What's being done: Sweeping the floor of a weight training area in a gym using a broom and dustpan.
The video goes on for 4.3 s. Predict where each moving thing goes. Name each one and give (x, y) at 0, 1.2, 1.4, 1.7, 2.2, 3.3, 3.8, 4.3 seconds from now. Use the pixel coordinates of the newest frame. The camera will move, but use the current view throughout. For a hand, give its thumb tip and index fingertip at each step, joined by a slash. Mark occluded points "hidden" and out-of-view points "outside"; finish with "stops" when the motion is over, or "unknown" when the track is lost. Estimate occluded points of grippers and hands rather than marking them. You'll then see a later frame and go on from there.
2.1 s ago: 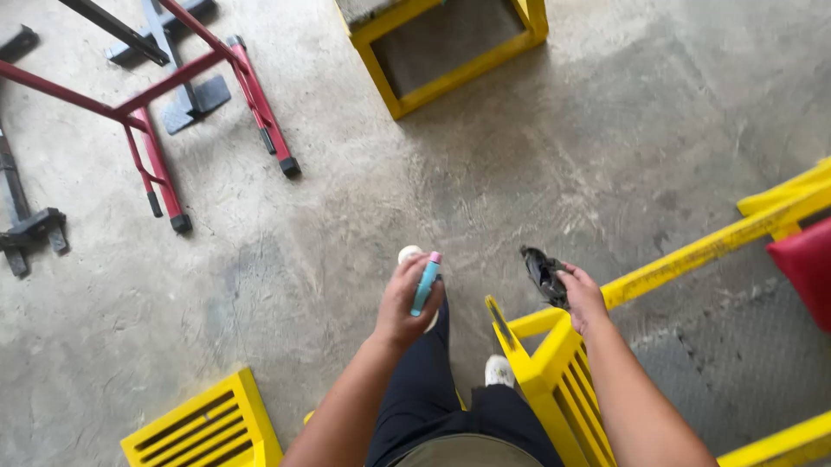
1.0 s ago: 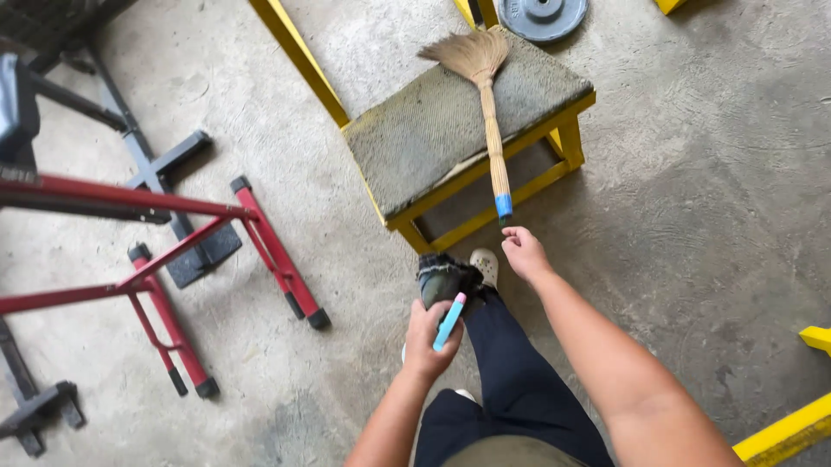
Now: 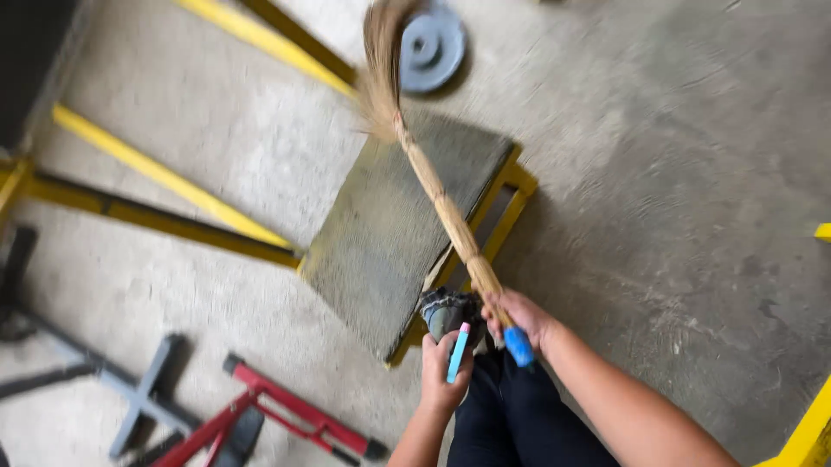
straw broom with blue handle tip: (431, 184) outside outside outside outside outside outside outside
white spray bottle with teal and pink nozzle: (457, 355) outside outside outside outside outside outside outside
dark frayed rag: (449, 315) outside outside outside outside outside outside outside
left hand: (467, 354)/(461, 332) outside outside outside outside outside outside outside
right hand: (489, 294)/(476, 288) outside outside outside outside outside outside outside

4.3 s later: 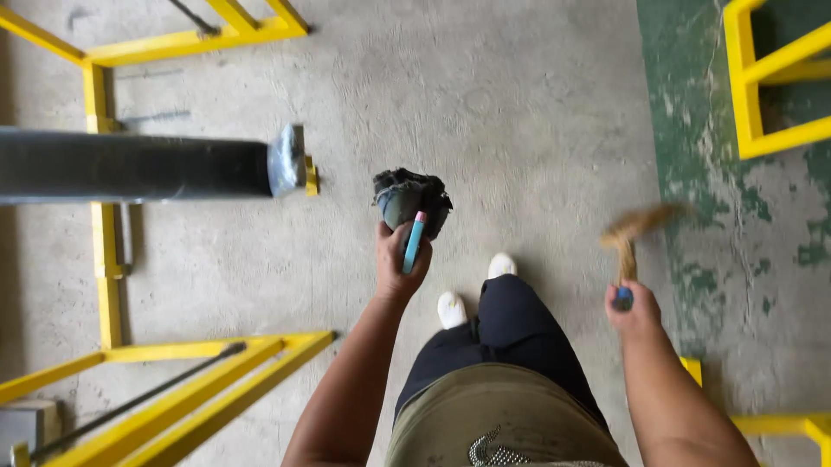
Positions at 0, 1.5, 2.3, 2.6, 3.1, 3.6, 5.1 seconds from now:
straw broom with blue handle tip: (627, 254) outside outside outside outside outside outside
white spray bottle with teal and pink nozzle: (413, 246) outside outside outside outside outside outside
dark frayed rag: (410, 198) outside outside outside outside outside (491, 26)
left hand: (422, 242)/(421, 223) outside outside outside outside outside (447, 6)/(478, 6)
right hand: (625, 277)/(616, 279) outside outside outside outside outside outside

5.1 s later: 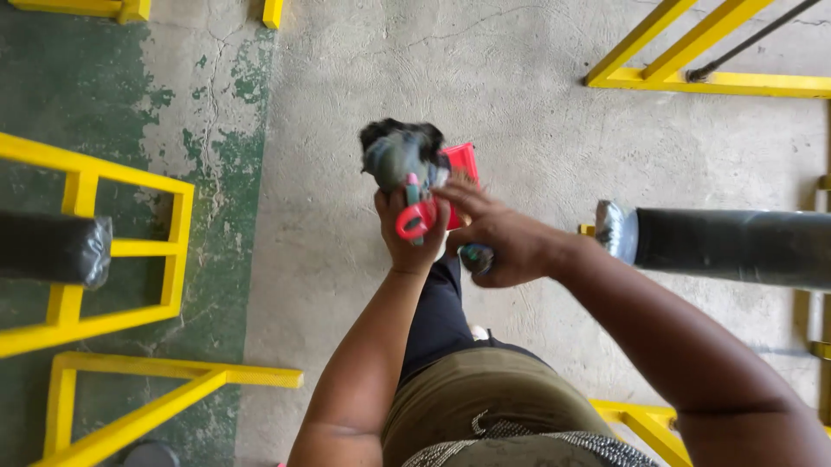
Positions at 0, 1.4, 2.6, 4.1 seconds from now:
straw broom with blue handle tip: (475, 257) outside outside outside
red long-handled dustpan: (454, 175) outside outside outside
white spray bottle with teal and pink nozzle: (413, 201) outside outside outside
dark frayed rag: (403, 153) outside outside outside
left hand: (441, 200)/(412, 178) outside outside outside
right hand: (481, 273)/(455, 257) outside outside outside

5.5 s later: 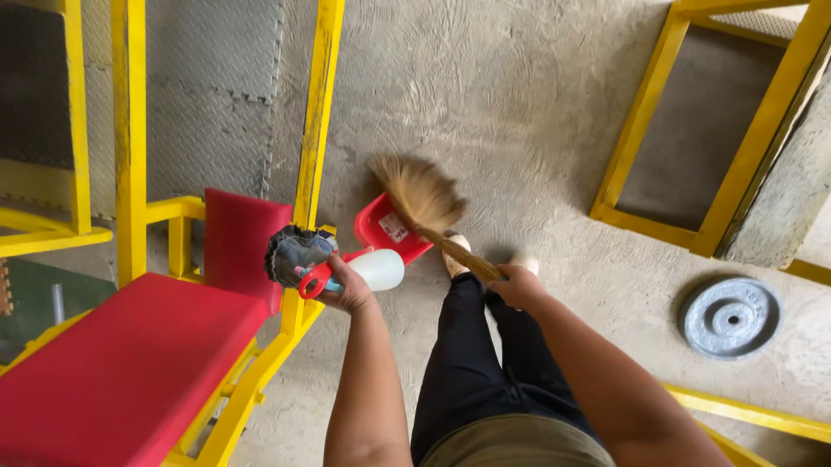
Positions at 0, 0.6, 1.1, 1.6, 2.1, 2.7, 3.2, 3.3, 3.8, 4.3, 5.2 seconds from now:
straw broom with blue handle tip: (441, 240) outside outside outside outside outside outside outside outside outside outside
red long-handled dustpan: (390, 231) (464, 46) outside outside outside outside outside outside outside outside outside
white spray bottle with teal and pink nozzle: (369, 271) (400, 131) outside outside outside outside outside outside outside outside outside
dark frayed rag: (299, 254) (322, 109) outside outside outside outside outside outside outside outside outside
left hand: (328, 256)/(297, 268) (351, 105)/(316, 125) outside outside outside outside outside outside outside outside outside
right hand: (495, 282)/(504, 265) outside (639, 18)/(646, 1) outside outside outside outside outside outside outside outside

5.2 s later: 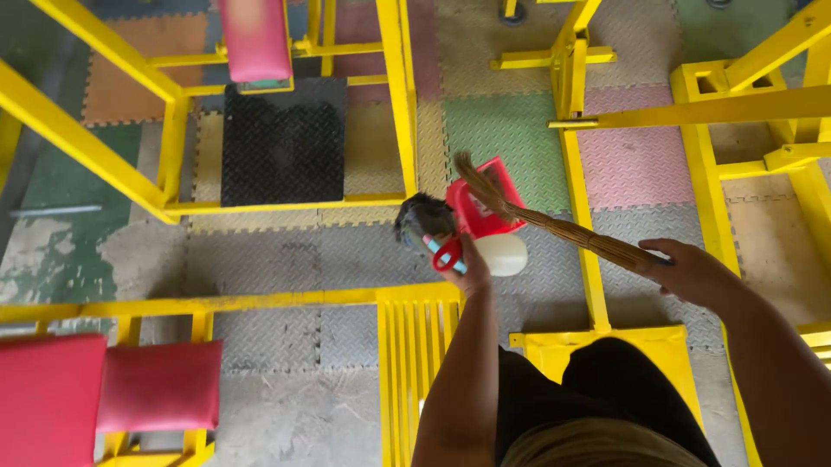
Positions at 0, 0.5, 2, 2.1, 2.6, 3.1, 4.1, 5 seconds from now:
straw broom with blue handle tip: (552, 226) (603, 236) (515, 123) (515, 123) (509, 111) (558, 37) outside outside
red long-handled dustpan: (480, 208) (460, 177) (482, 67) (481, 71) (497, 48) (472, 19) (469, 32) outside
white spray bottle with teal and pink nozzle: (493, 256) (465, 215) (479, 100) (473, 101) (484, 64) (462, 47) (475, 60) outside
dark frayed rag: (423, 222) (406, 186) (449, 67) (449, 64) (482, 35) (440, 15) (435, 42) outside
left hand: (464, 233)/(443, 234) (442, 199)/(409, 201) (488, 85)/(462, 80) (482, 86)/(460, 79) (496, 60)/(484, 49) (458, 37)/(449, 30) (463, 56)/(459, 52) outside
right hand: (640, 268)/(641, 248) (668, 298)/(674, 302) (567, 153)/(562, 142) (566, 152)/(561, 142) (550, 124)/(547, 125) (627, 66)/(627, 54) outside outside

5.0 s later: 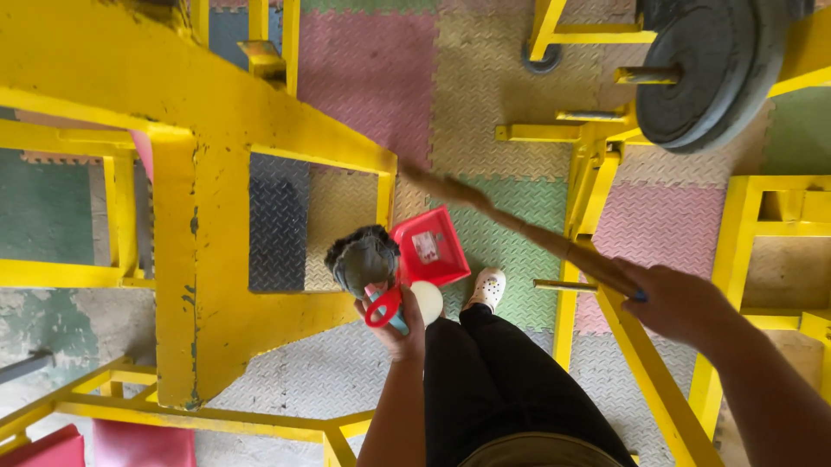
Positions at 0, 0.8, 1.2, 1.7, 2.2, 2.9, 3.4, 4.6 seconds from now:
straw broom with blue handle tip: (522, 227) (536, 73) (476, 81) outside outside outside outside outside
red long-handled dustpan: (427, 249) (437, 33) (413, 19) outside outside outside outside (310, 2)
white spray bottle with teal and pink nozzle: (418, 304) (408, 81) (400, 59) (373, 52) (370, 35) (336, 39) (312, 29) (371, 23)
dark frayed rag: (362, 259) (356, 22) (344, 9) (309, 19) (291, 27) (266, 53) (245, 52) (344, 87)
left hand: (404, 287)/(384, 284) (394, 56)/(374, 54) (381, 34)/(355, 36) (350, 37)/(324, 41) (328, 28)/(295, 50) (299, 38)/(272, 69) (276, 31)/(258, 71) (354, 48)/(364, 87)
right hand: (626, 309)/(611, 264) (542, 138)/(567, 119) (529, 143)/(539, 133) (553, 14)/outside outside outside outside outside

